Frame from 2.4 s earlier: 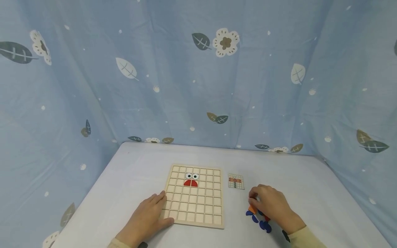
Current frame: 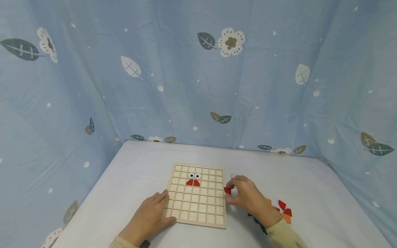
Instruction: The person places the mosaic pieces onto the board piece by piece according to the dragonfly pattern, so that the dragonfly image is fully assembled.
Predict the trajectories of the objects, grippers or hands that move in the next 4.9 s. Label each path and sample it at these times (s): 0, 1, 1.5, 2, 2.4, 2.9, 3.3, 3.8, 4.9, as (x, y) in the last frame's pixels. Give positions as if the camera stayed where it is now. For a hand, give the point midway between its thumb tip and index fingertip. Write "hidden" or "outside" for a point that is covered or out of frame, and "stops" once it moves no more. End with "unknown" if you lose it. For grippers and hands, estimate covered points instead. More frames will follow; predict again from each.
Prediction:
red quarter-circle mosaic piece: (228, 190) (195, 184) (189, 188) stops
right hand: (227, 195) (190, 188) (186, 191) (185, 192) (186, 192) (186, 191) (187, 192) (214, 193) (274, 215)

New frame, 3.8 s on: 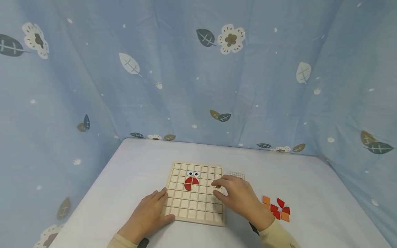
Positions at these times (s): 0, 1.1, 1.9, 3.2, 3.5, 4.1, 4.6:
red quarter-circle mosaic piece: (274, 208) (274, 208) (274, 208) (272, 203) (272, 204) (272, 202) (257, 195)
right hand: (212, 192) (272, 214) (274, 216) (270, 210) (271, 210) (269, 208) (256, 201)

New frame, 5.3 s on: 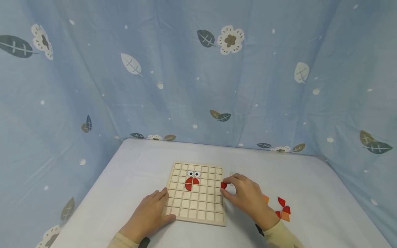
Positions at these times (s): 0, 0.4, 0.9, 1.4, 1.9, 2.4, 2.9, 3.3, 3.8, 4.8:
red quarter-circle mosaic piece: (223, 185) (209, 182) (197, 183) (196, 186) stops
right hand: (222, 190) (206, 187) (195, 187) (194, 190) (193, 189) (194, 189) (193, 190) (191, 192) (194, 189) (262, 195)

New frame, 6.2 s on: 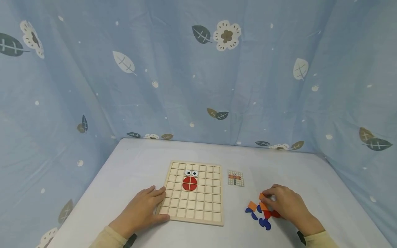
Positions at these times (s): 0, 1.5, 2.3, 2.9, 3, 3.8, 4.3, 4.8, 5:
orange square mosaic piece: (262, 197) (232, 178) (212, 174) (203, 178) (203, 179) stops
right hand: (262, 202) (232, 182) (210, 177) (200, 181) (200, 182) (199, 184) (203, 182) (228, 186) (242, 186)

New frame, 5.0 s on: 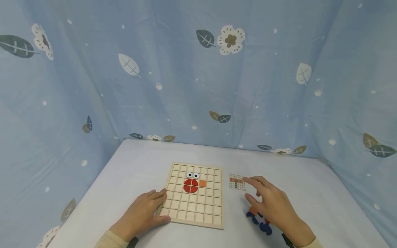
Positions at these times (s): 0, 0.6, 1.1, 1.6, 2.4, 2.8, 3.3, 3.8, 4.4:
orange square mosaic piece: (265, 210) (265, 210) (264, 211) (263, 210) (263, 205) (262, 203) (246, 192) (228, 191) (211, 189)
right hand: (243, 190) (263, 207) (264, 219) (264, 216) (262, 211) (261, 208) (246, 198) (227, 196) (209, 193)

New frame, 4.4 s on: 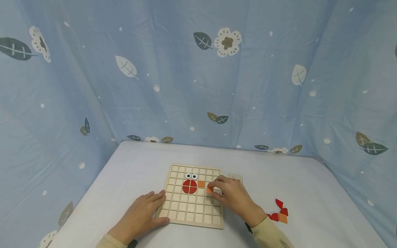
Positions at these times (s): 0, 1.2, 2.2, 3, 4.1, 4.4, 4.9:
orange square mosaic piece: (210, 189) (201, 190) stops
right hand: (208, 193) (198, 194) (199, 194) (245, 190) (282, 227) (283, 228) (282, 232)

